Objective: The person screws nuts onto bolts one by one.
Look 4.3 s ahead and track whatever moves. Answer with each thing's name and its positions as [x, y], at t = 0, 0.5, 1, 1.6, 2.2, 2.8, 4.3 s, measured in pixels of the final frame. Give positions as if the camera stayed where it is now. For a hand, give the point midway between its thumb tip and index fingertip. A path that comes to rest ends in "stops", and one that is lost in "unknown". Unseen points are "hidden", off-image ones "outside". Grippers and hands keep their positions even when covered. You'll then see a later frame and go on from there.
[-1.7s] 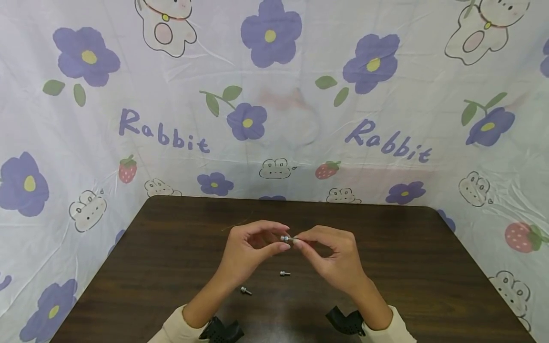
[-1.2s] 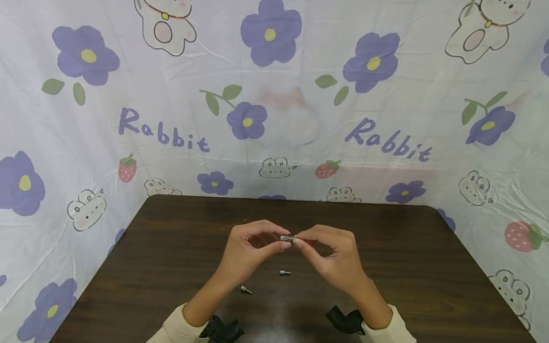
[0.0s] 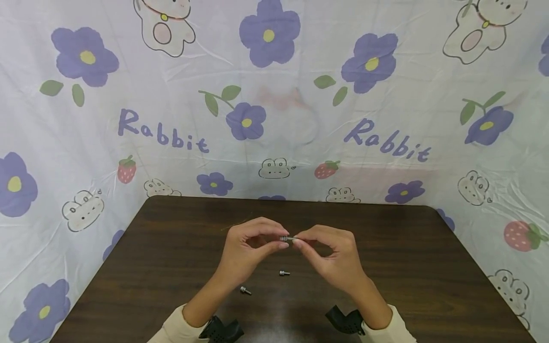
silver bolt with nut: [287, 239] [289, 238] [288, 237] [287, 237] [286, 240] [285, 261] [286, 291]
left hand: [289, 233] [288, 232] [289, 229] [289, 232] [287, 234] [288, 254] [290, 283]
right hand: [298, 237] [297, 237] [297, 236] [297, 236] [295, 237] [294, 254] [292, 282]

